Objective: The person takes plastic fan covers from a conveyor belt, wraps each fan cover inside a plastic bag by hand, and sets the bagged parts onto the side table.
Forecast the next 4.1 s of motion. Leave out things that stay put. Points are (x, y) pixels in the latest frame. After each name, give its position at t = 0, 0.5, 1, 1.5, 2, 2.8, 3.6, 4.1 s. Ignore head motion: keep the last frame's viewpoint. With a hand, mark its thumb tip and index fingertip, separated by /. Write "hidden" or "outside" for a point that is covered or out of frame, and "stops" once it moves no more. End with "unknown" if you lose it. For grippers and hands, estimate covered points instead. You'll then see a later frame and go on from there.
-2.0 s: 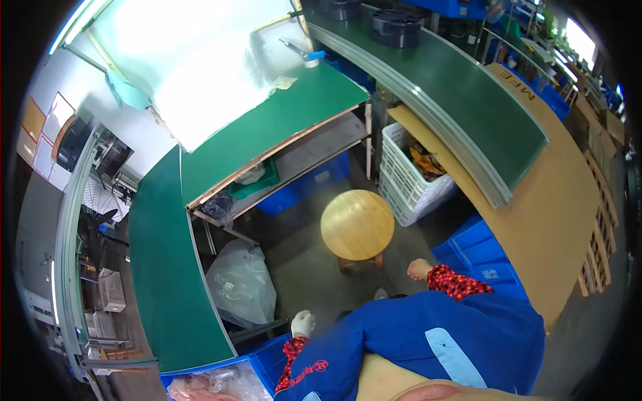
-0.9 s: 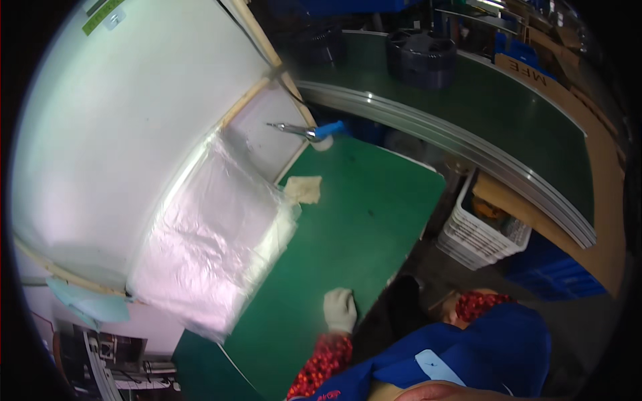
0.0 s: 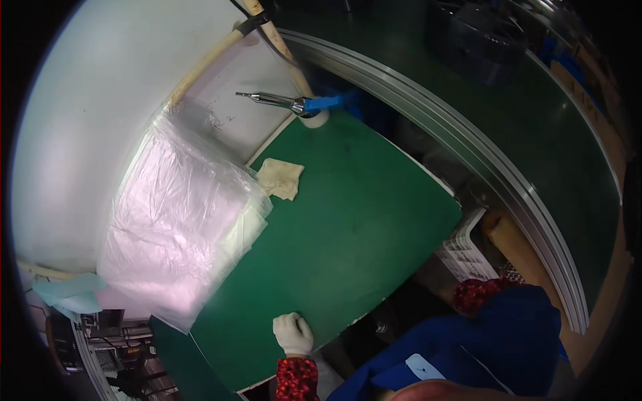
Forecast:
dark plastic fan cover: (478, 42) (478, 42) (467, 36) (476, 37) (412, 50) (322, 328) (366, 329) (354, 305)
left hand: (299, 319)/(298, 317) (306, 312)/(301, 308) (309, 314)/(304, 310) (313, 314)/(308, 310) (324, 316)/(317, 310) (400, 375)/(388, 360) outside/(286, 386) (264, 383)/(271, 363)
right hand: (439, 292)/(440, 291) (412, 286)/(406, 286) (494, 16)/(494, 9) (511, 44)/(510, 48) (511, 126)/(494, 117) (353, 393)/(307, 372) (385, 349)/(360, 334) (400, 296)/(374, 281)

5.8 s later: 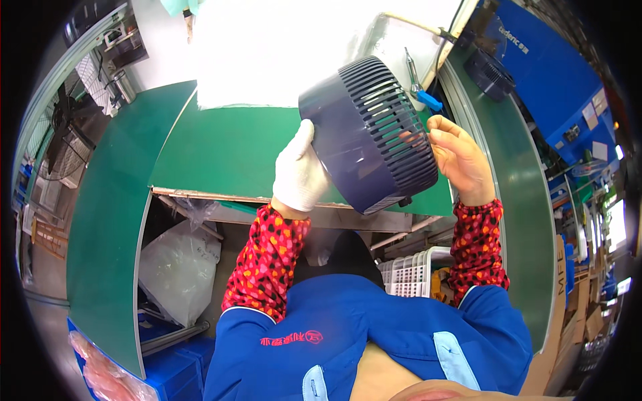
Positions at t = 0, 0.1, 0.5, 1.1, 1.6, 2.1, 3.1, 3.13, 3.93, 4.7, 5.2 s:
dark plastic fan cover: (369, 135) (374, 133) (365, 138) (294, 165) (297, 200) (301, 195) (303, 168) (302, 168) (331, 143) stops
clear plastic bag: hidden hidden hidden hidden hidden (278, 65) (277, 52) (272, 49) (312, 22) (314, 34) (292, 57)
right hand: (436, 131)/(433, 128) (439, 130)/(436, 127) (404, 148)/(412, 148) (297, 149)/(301, 149) (370, 108)/(374, 109) (329, 96)/(334, 93) (335, 70)/(334, 87) (339, 64)/(338, 83) (357, 38)/(365, 74) (348, 86)/(356, 91) (417, 76)/(416, 85)

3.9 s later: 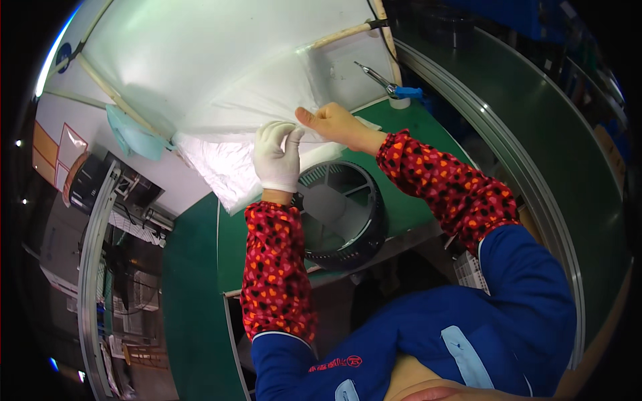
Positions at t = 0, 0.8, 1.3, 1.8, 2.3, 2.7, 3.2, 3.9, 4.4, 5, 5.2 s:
dark plastic fan cover: (336, 215) (336, 215) (336, 215) (336, 215) (336, 215) (336, 215) (336, 215) (316, 196) (326, 157) (326, 184) (326, 184)
clear plastic bag: (263, 108) (274, 112) (274, 138) (276, 168) (308, 166) (311, 157) (316, 158) (308, 182) (315, 188) (332, 201) (342, 192)
left hand: (302, 130)/(296, 128) (276, 142)/(274, 138) (195, 213)/(188, 211) (211, 216)/(212, 208) (287, 205)/(286, 195) (286, 202)/(283, 201) (262, 208)/(259, 210) (268, 203)/(267, 211) (274, 256)/(268, 241) (244, 255)/(256, 247) (262, 231)/(274, 221)
right hand: (297, 111)/(328, 131) (323, 148)/(334, 145) (371, 97)/(377, 105) (353, 139)/(354, 139) (353, 149)/(347, 139) (356, 153)/(357, 151) (381, 141)/(369, 161) (349, 225)/(337, 214) (343, 181)/(337, 168) (420, 121)/(413, 120) (394, 189)/(410, 142)

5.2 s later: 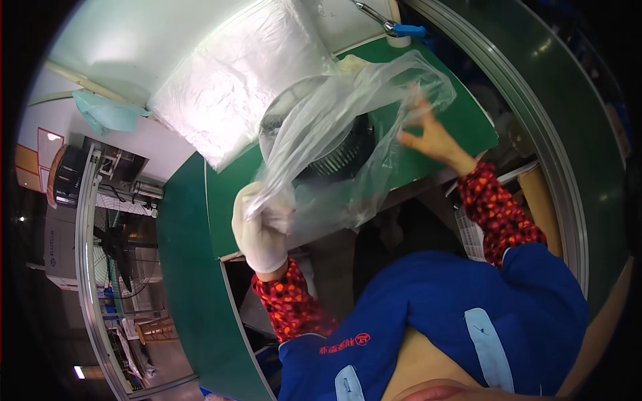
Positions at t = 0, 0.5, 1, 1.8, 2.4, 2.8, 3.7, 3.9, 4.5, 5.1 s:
clear plastic bag: (336, 140) (349, 129) (342, 142) (318, 137) (332, 130) (327, 131) (306, 141) (306, 139) (307, 140) (313, 137)
left hand: (243, 199)/(257, 184) (312, 172)/(305, 150) (312, 162)/(296, 141) (339, 213)/(325, 187) (330, 143)/(328, 144) (331, 137)/(329, 135) (328, 154)/(322, 132) (334, 152)/(331, 145) (329, 141)/(316, 122) (355, 162)/(342, 146)
right hand: (398, 137)/(415, 83) (373, 189)/(381, 150) (394, 198)/(387, 209) (323, 152)/(316, 137) (331, 168)/(303, 158) (417, 118)/(410, 100) (335, 145)/(345, 145) (343, 143)/(348, 142) (341, 142)/(331, 139) (372, 128)/(363, 124)

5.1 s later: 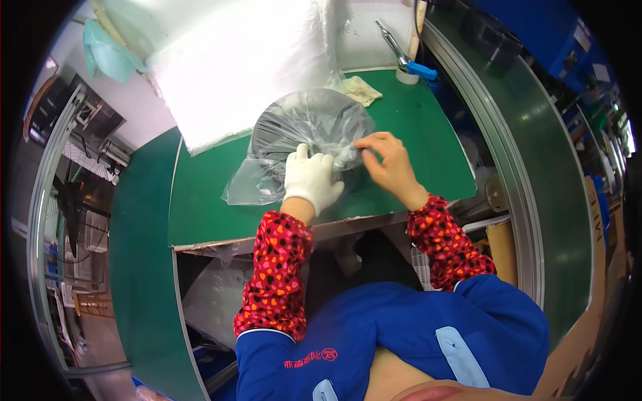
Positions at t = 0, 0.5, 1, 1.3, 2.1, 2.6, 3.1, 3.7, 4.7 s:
dark plastic fan cover: (311, 143) (315, 140) (328, 138) (307, 139) (142, 327) hidden hidden hidden (149, 341)
dark plastic fan cover: (492, 40) (492, 40) (492, 40) (492, 40) (492, 40) (492, 40) (492, 40) (504, 39) (408, 57)
clear plastic bag: (304, 146) (315, 142) (328, 139) (300, 143) (143, 327) hidden hidden hidden (150, 345)
left hand: (338, 182)/(329, 163) (335, 186)/(316, 174) (336, 183)/(335, 149) (336, 176)/(330, 163) (154, 326)/(142, 314) (246, 219)/(233, 207) (392, 176)/(388, 162) (392, 180)/(388, 164) (355, 194)/(352, 174)
right hand: (365, 154)/(357, 147) (406, 174)/(400, 171) (406, 174)/(402, 172) (409, 171)/(406, 169) (394, 173)/(391, 173) (401, 157)/(393, 153) (496, 57)/(496, 46) (506, 52)/(508, 47) (449, 140)/(452, 115)

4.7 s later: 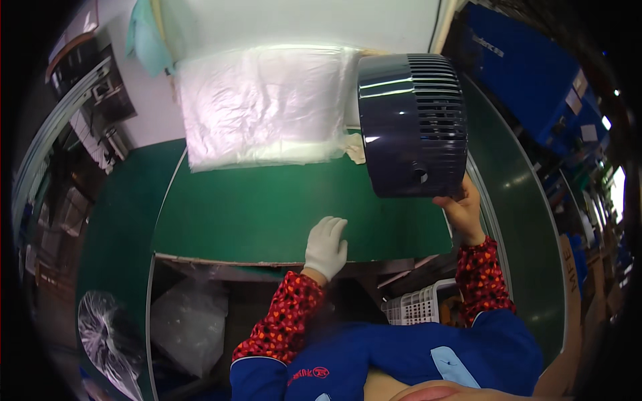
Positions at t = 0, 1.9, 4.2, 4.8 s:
dark plastic fan cover: (412, 125) (392, 230) (327, 209) (301, 222)
left hand: (343, 241)/(344, 222) (312, 208)/(352, 187) (252, 215)/(262, 210) (230, 229)/(244, 230)
right hand: (435, 198)/(441, 178) (413, 171)/(406, 178) (366, 184)/(371, 186) (358, 145)/(360, 143)

